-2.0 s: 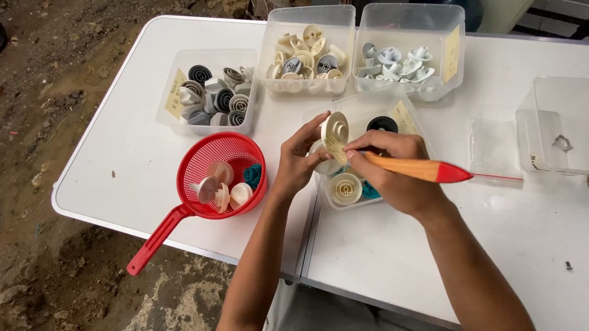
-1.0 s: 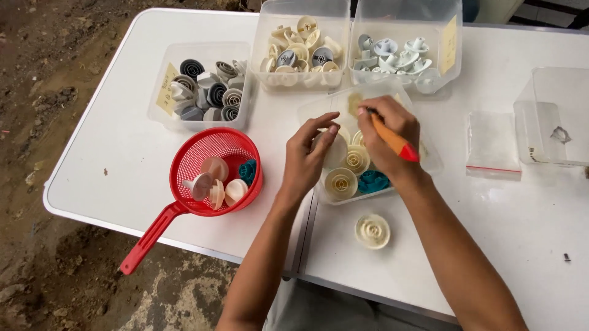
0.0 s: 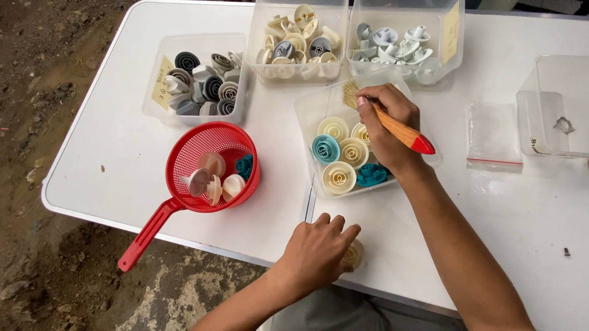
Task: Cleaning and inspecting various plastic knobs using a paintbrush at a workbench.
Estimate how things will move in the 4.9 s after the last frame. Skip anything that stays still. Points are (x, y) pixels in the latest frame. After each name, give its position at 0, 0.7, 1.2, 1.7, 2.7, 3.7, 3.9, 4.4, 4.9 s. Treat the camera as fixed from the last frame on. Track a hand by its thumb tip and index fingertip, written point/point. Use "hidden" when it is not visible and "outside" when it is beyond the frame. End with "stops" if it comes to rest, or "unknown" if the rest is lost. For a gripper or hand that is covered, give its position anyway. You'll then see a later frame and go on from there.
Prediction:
wooden paintbrush with red tip: (388, 120) (395, 114) (403, 113) (390, 122) (391, 133) (380, 143) (398, 139) (398, 140) (379, 155)
large cream plastic knob: (351, 255) (333, 97) (348, 104) (333, 120) (322, 123) (320, 128) (316, 120) (313, 115) (310, 117)
small off-white plastic knob: (322, 161) (312, 113) (321, 139) (318, 146) (308, 146) (307, 149) (304, 144) stops
left hand: (350, 267)/(347, 234) (353, 106)/(328, 72) (319, 105)/(343, 90) (327, 125)/(341, 111) (315, 126)/(325, 111) (313, 129)/(322, 114) (310, 123)/(317, 108) (309, 120)/(316, 104) (302, 123)/(308, 107)
right hand: (363, 99)/(358, 98) (353, 101)/(361, 79) (370, 91)/(383, 72) (353, 105)/(360, 85) (353, 123)/(347, 114) (345, 129)/(337, 120) (359, 135)/(354, 134) (356, 126)/(348, 116) (338, 138)/(330, 134)

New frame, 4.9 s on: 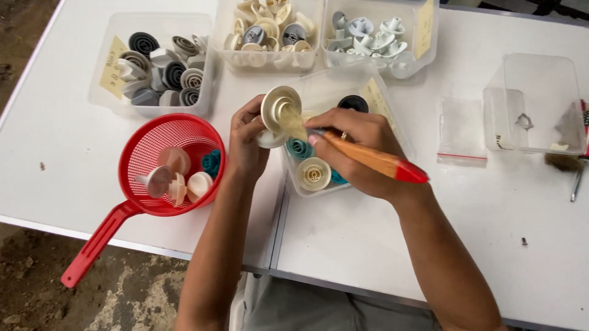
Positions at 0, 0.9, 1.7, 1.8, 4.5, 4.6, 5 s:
wooden paintbrush with red tip: (354, 152) (349, 155) (340, 158) (354, 156) hidden hidden hidden
large cream plastic knob: (282, 109) (279, 108) (279, 109) (277, 108) (307, 123) (316, 127) (329, 127)
small off-white plastic knob: (271, 136) (271, 136) (268, 137) (267, 136) (286, 139) (292, 140) (303, 136)
left hand: (274, 114)/(280, 97) (273, 121)/(281, 104) (269, 127)/(280, 104) (271, 122)/(279, 102) (300, 125)/(300, 112) (312, 128)/(311, 116) (325, 126)/(325, 118)
right hand: (311, 133)/(303, 129) (314, 152)/(309, 157) (300, 144)/(293, 135) (314, 142)/(309, 138) unknown

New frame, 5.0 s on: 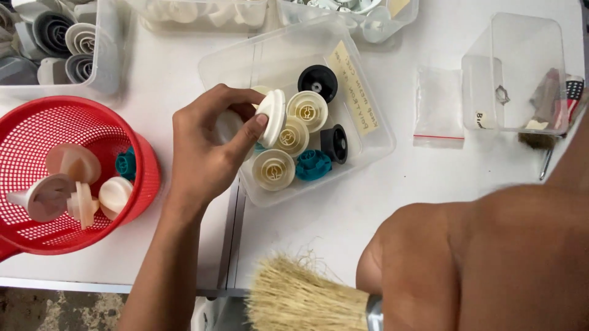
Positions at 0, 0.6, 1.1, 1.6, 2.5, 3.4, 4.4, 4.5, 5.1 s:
wooden paintbrush with red tip: hidden outside (434, 100) (422, 61) (374, 127) (359, 120) (328, 145) (331, 151) (376, 141)
large cream plastic knob: (271, 118) (261, 112) (248, 100) (240, 92) (235, 96) (233, 101) (231, 88) (224, 89) (237, 95)
small off-white plastic knob: (234, 132) (221, 125) (220, 130) (221, 132) (216, 132) (214, 136) (217, 135) (208, 134) (216, 136)
left hand: (265, 117)/(264, 105) (252, 112)/(252, 98) (239, 103)/(238, 89) (227, 104)/(234, 79) (220, 106)/(227, 76) (217, 120)/(230, 84) (215, 121)/(223, 83) (211, 106)/(219, 74) (220, 108)/(230, 84)

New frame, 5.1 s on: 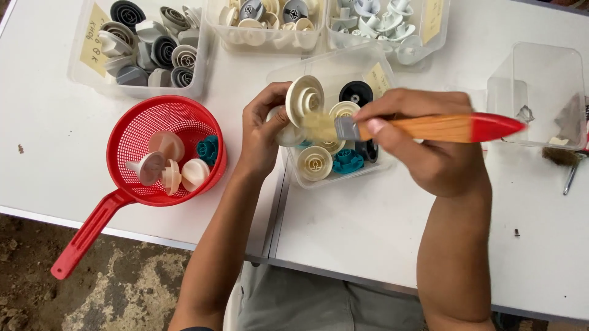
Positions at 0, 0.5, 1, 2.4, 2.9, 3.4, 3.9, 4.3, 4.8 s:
wooden paintbrush with red tip: (410, 128) (411, 121) (403, 110) (409, 134) (395, 120) (382, 121) (362, 137) (370, 134) (364, 136)
large cream plastic knob: (306, 100) (301, 98) (301, 100) (300, 102) (307, 92) (303, 89) (319, 91) (316, 86) (304, 84)
left hand: (294, 108)/(301, 93) (292, 107)/(298, 88) (289, 111)/(299, 89) (289, 107)/(299, 99) (301, 104)/(305, 85) (300, 103)/(300, 73) (308, 122)/(308, 82) (295, 104)/(300, 91) (285, 103)/(291, 94)
right hand: (376, 120)/(357, 118) (382, 110)/(365, 101) (381, 100)/(367, 87) (372, 124)/(359, 122) (371, 111)/(357, 99) (359, 112)/(349, 102) (335, 131)/(324, 122) (347, 128)/(335, 121) (346, 131)/(337, 131)

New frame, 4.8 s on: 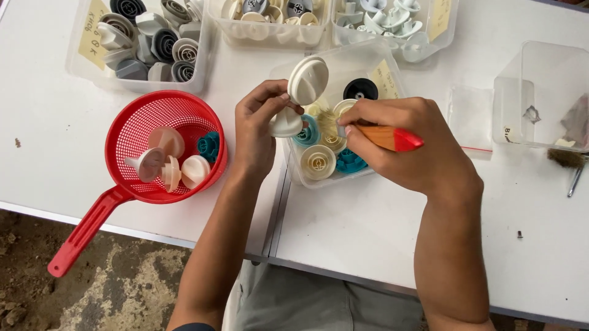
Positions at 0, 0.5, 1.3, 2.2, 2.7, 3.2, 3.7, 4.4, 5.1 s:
wooden paintbrush with red tip: (370, 134) (383, 131) (407, 120) (410, 112) (383, 122) (375, 124) (401, 117) (416, 104) (421, 105)
large cream plastic knob: (308, 80) (306, 83) (301, 80) (299, 68) (306, 72) (307, 73) (308, 73) (315, 91) (322, 99)
left hand: (289, 99)/(295, 91) (291, 97)/(293, 93) (282, 94)/(289, 90) (287, 88)/(286, 85) (290, 94)/(295, 86) (295, 95)/(296, 89) (298, 93)/(297, 89) (308, 102)/(281, 82) (312, 105)/(310, 80)
right hand: (351, 129)/(342, 129) (355, 121)/(346, 115) (377, 106)/(364, 103) (385, 99)/(370, 89) (360, 115)/(350, 110) (357, 119)/(347, 119) (374, 107)/(361, 106) (389, 93)/(377, 80) (395, 91)/(383, 81)

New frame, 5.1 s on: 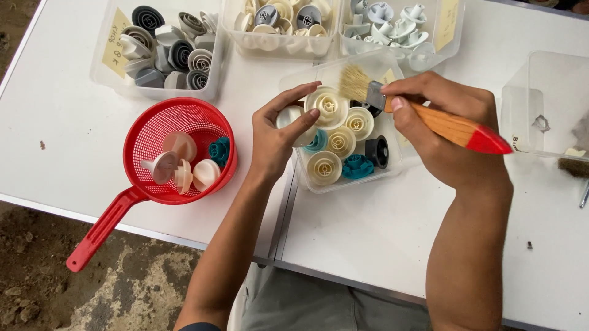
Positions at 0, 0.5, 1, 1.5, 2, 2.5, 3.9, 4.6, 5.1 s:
wooden paintbrush with red tip: (423, 113) (420, 113) (392, 124) (396, 133) (422, 135) (370, 137) (396, 119) (407, 118) (376, 143)
large cream plastic knob: (327, 107) (330, 101) (331, 104) (330, 97) (354, 107) stops
small off-white plastic knob: (295, 126) (295, 121) (301, 123) (297, 120) (295, 115) (300, 114) (316, 111) (318, 103) (325, 105)
left hand: (319, 112)/(317, 89) (325, 114)/(317, 84) (326, 119)/(322, 85) (326, 111)/(316, 78) (285, 125)/(288, 87) (288, 131)/(284, 83) (310, 114)/(304, 76) (317, 132)/(315, 70) (331, 131)/(323, 74)
right hand: (398, 100)/(386, 91) (394, 98)/(382, 88) (367, 116)/(355, 108) (365, 128)/(353, 127) (388, 123)/(374, 117) (346, 131)/(335, 127) (371, 110)/(361, 87) (382, 107)/(369, 89) (351, 131)/(344, 128)

